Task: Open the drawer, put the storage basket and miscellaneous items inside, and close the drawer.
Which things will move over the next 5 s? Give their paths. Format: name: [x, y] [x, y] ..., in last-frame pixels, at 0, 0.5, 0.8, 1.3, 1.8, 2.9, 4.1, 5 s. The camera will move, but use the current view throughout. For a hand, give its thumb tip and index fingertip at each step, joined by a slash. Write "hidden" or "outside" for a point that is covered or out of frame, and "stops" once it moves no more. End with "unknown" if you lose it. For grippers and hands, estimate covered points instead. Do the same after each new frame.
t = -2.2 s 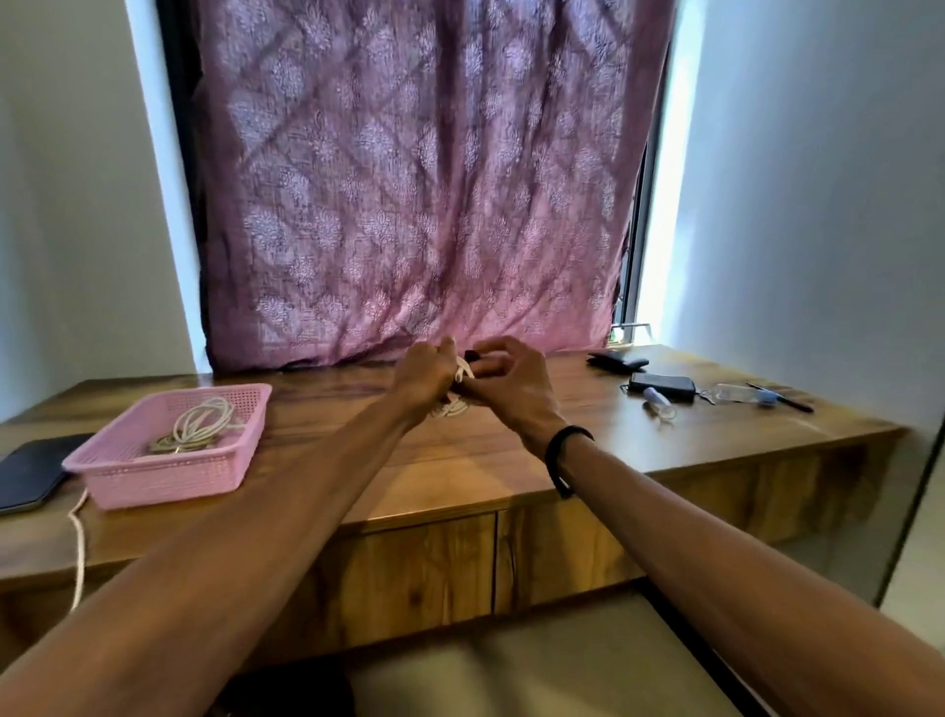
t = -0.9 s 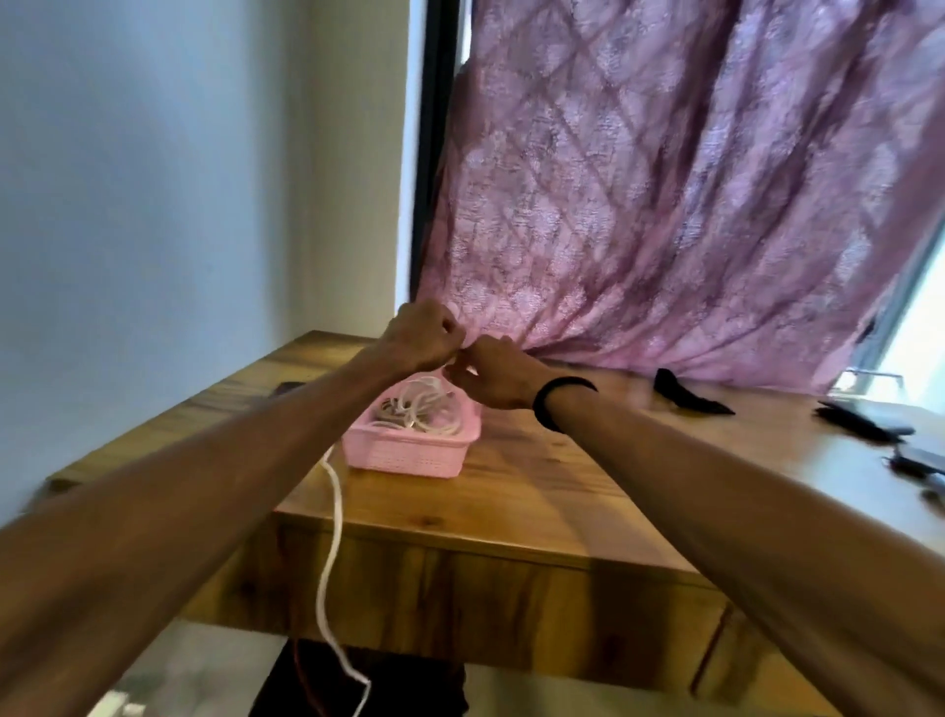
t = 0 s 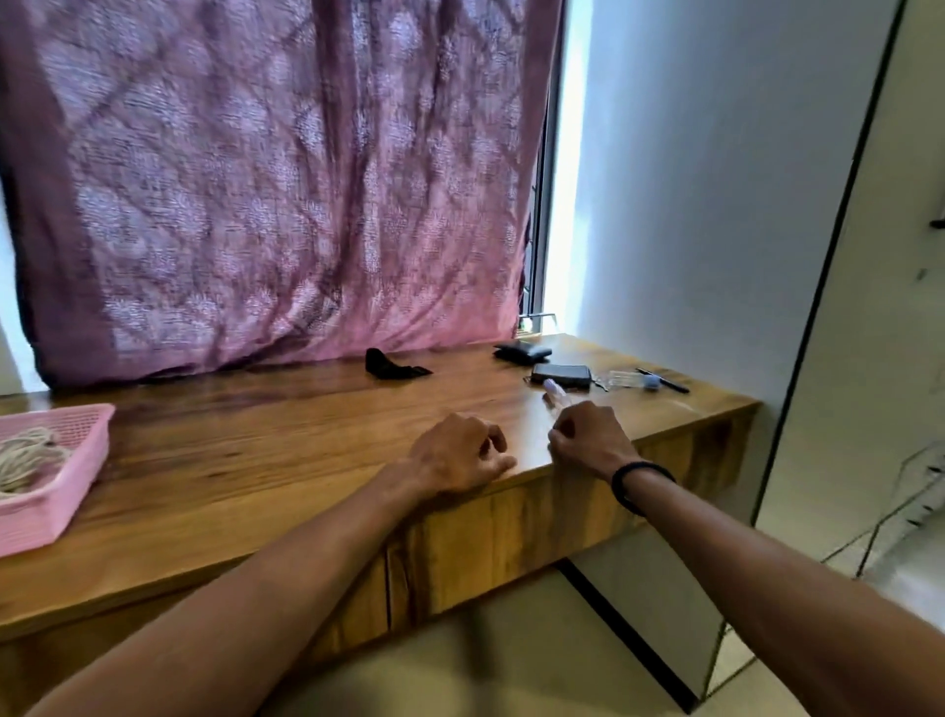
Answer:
pink storage basket: [44, 476] [44, 476] [44, 476] [44, 476] [44, 476] outside [463, 419] [578, 589]
wooden desk drawer: [569, 514] [569, 514] [587, 504] [604, 524] [658, 576] [696, 592] stops
left hand: [515, 458]/[505, 450] [536, 480]/[530, 452] [509, 507]/[530, 482] [521, 529]/[524, 499] [593, 612]/[580, 612] outside [349, 399]/[351, 396] [510, 615]/[490, 591]
right hand: [555, 437]/[558, 444] [529, 437]/[533, 436] [588, 503]/[593, 532] [603, 530]/[592, 556] [590, 553]/[587, 574] outside [541, 398]/[518, 385] [659, 562]/[643, 538]

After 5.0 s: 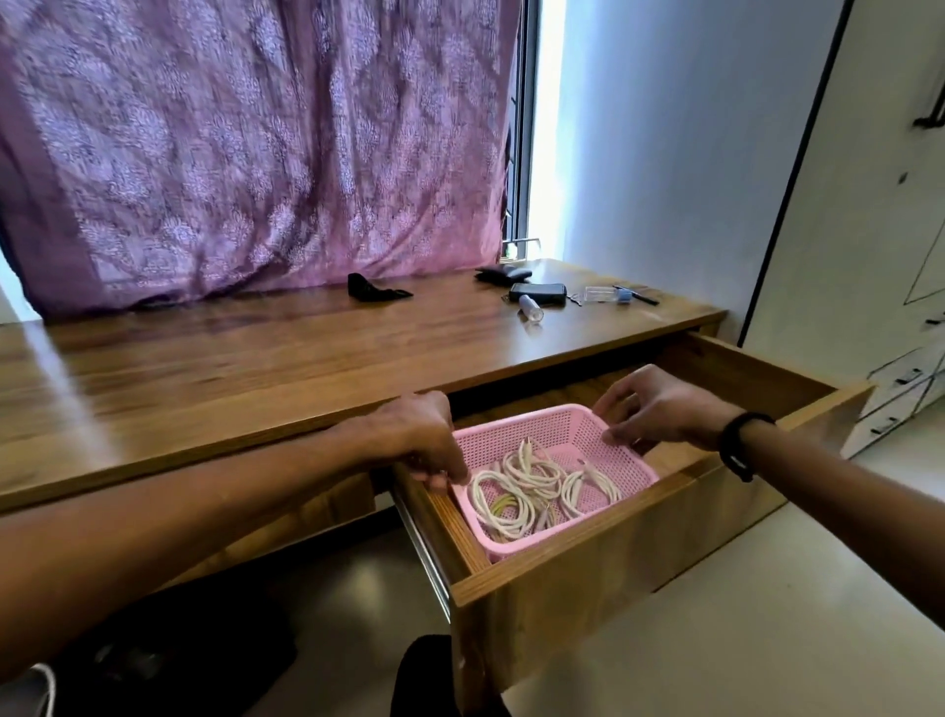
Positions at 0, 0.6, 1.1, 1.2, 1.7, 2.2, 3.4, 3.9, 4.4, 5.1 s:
pink storage basket: [549, 480] [547, 499] [543, 517] stops
small clear bottle with pale cap: [530, 308] [530, 308] [530, 308] [530, 308] [536, 296] [641, 402] hidden hidden hidden hidden
small clear bottle with blue cap: [607, 296] [607, 296] [607, 296] [607, 296] [597, 294] [681, 383] hidden hidden [655, 470] [655, 470]
black pen: [638, 296] [638, 296] [638, 296] [638, 296] [638, 296] [638, 296] [638, 296] [634, 297] [697, 333] [722, 418]
small silver keys: [574, 300] [574, 300] [574, 300] [574, 300] [574, 300] [574, 300] [574, 300] hidden hidden [703, 434]
left hand: [471, 476]/[456, 462] [446, 460]/[443, 431] [535, 348]/[516, 359] [547, 315]/[537, 322] [544, 301]/[526, 271] [625, 396]/[642, 387] [573, 305]/[581, 298] [583, 290]/[581, 292] [673, 326]/[676, 321] [695, 414]/[700, 415]
right hand: [607, 437]/[595, 419] [587, 439]/[582, 432] [590, 343]/[596, 343] [595, 303]/[598, 302] [605, 301]/[600, 288] [662, 371]/[660, 368] [637, 302]/[654, 300] [647, 297]/[652, 303] [706, 348]/[707, 347] [753, 428]/[746, 403]

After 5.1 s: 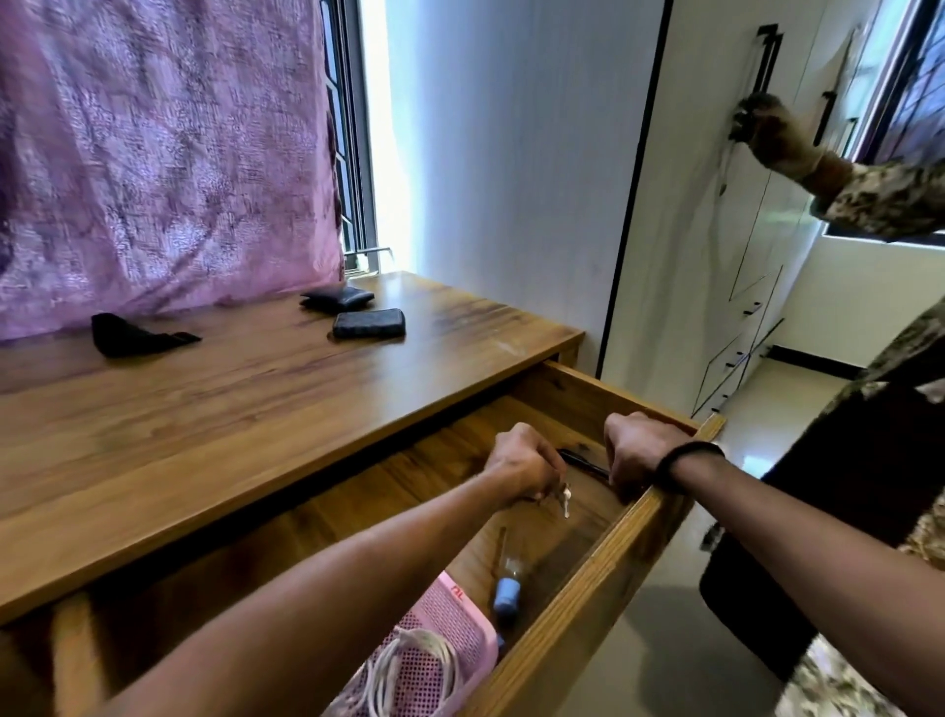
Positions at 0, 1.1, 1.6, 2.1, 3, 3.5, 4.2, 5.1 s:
plain black wallet: [337, 299] [343, 296] [337, 290] [372, 344] [452, 503] [440, 502] hidden hidden
patterned zip wallet: [369, 324] [353, 317] [358, 306] [450, 338] [508, 458] [492, 470] hidden hidden
black fabric strap: [136, 339] [136, 339] [136, 339] [136, 339] [136, 339] [136, 339] [96, 339] outside
left hand: [557, 474]/[562, 475] [332, 282]/[280, 301] [350, 289]/[288, 282] [376, 324]/[366, 322] [428, 476]/[410, 459] [293, 396]/[284, 406] [46, 364]/[52, 350] outside
right hand: [617, 481]/[607, 451] [348, 315]/[401, 315] [379, 298]/[396, 293] [480, 331]/[471, 314] [533, 440]/[524, 421] [383, 388]/[388, 392] [127, 351]/[107, 344] outside

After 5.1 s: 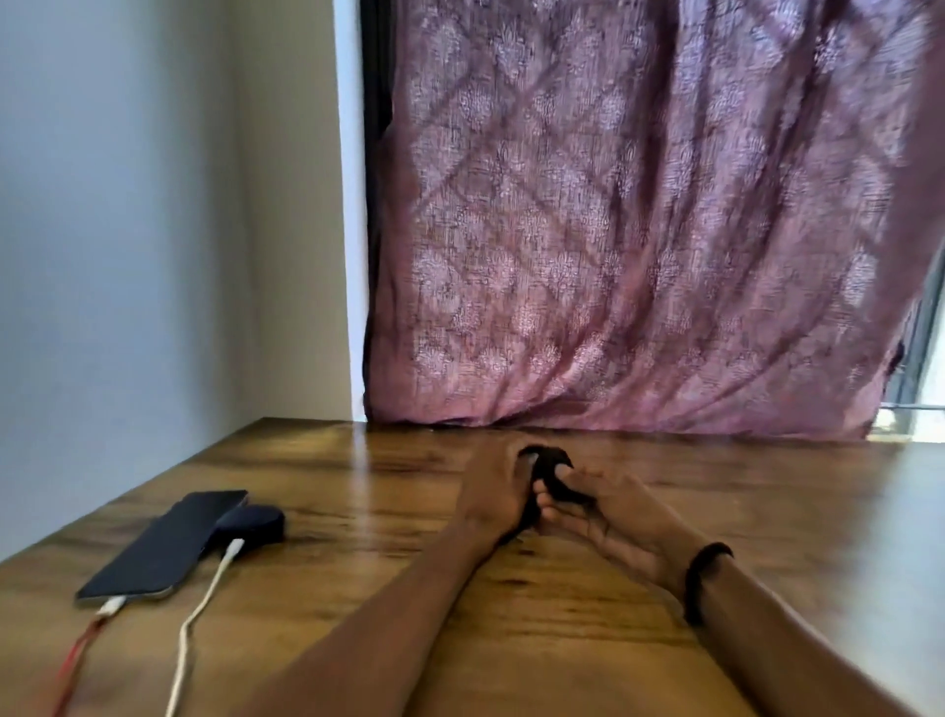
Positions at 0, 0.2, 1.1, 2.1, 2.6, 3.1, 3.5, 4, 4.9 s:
black fabric strap: [543, 476] [544, 479] [542, 451] [535, 485] [570, 475] [574, 458] [552, 454] [570, 477] [576, 461]
left hand: [530, 454]/[545, 464] [512, 448]/[533, 427] [542, 427]/[544, 420] [555, 444]/[555, 442] [568, 452]/[593, 457] [581, 430]/[589, 456] [534, 417]/[549, 416] [552, 410]/[577, 439] [563, 461]/[562, 461]
right hand: [555, 475]/[538, 480] [560, 493]/[553, 481] [581, 464]/[569, 448] [549, 482]/[532, 485] [593, 452]/[569, 432] [613, 456]/[589, 429] [561, 481]/[550, 475] [572, 470]/[558, 451] [579, 468]/[559, 451]

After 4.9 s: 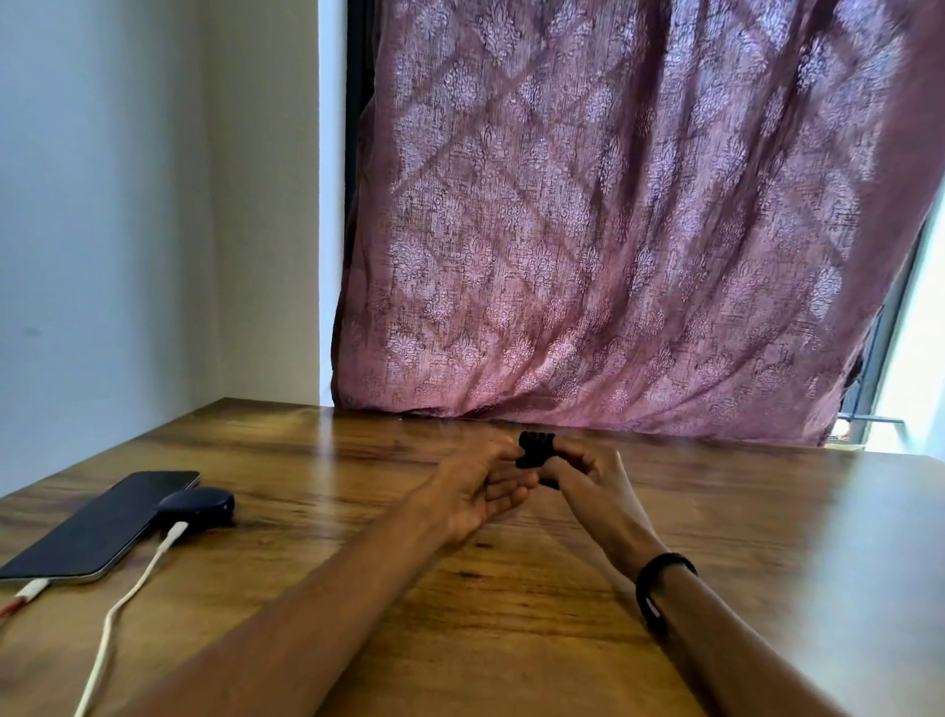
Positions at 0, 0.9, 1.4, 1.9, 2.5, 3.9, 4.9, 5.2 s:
black fabric strap: [537, 452] [552, 478] [551, 484] [542, 479] [547, 479] outside hidden hidden
left hand: [525, 452]/[525, 452] [542, 460]/[534, 438] [546, 465]/[541, 449] [531, 456]/[525, 451] [549, 464]/[547, 453] outside unknown
right hand: [540, 460]/[521, 442] [551, 472]/[568, 461] [550, 468]/[563, 465] [541, 471]/[548, 462] [548, 471]/[545, 462] outside unknown

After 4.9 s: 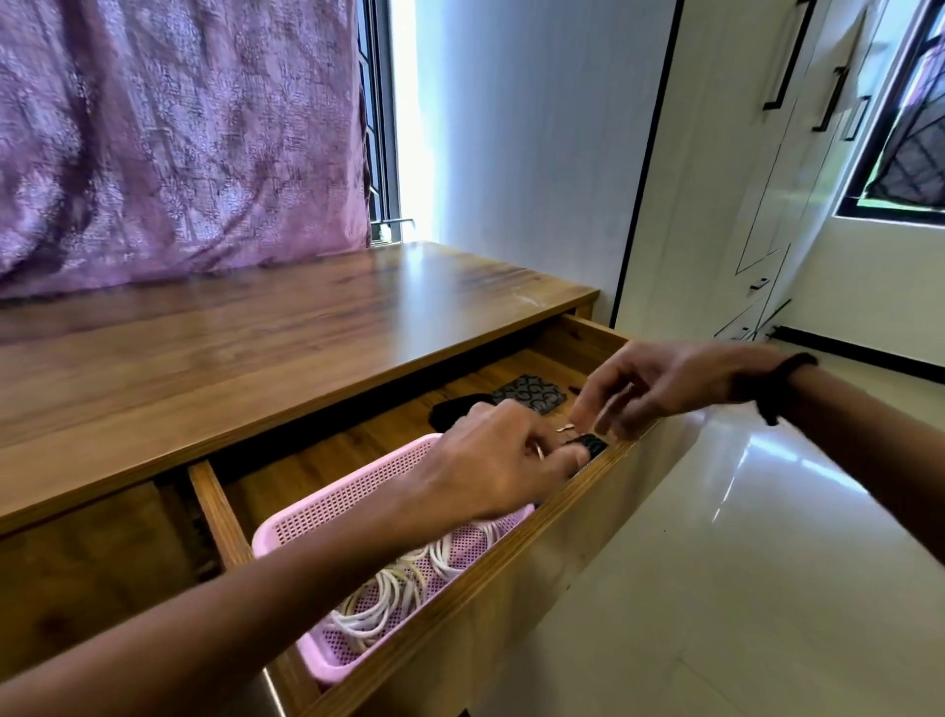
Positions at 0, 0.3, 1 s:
wooden desk drawer: [502, 517] [486, 521] [427, 443]
left hand: [596, 447]/[561, 475] [559, 510]/[545, 479] [401, 437]/[385, 369]
right hand: [617, 428]/[580, 419] [608, 459]/[596, 449] [478, 394]/[463, 381]

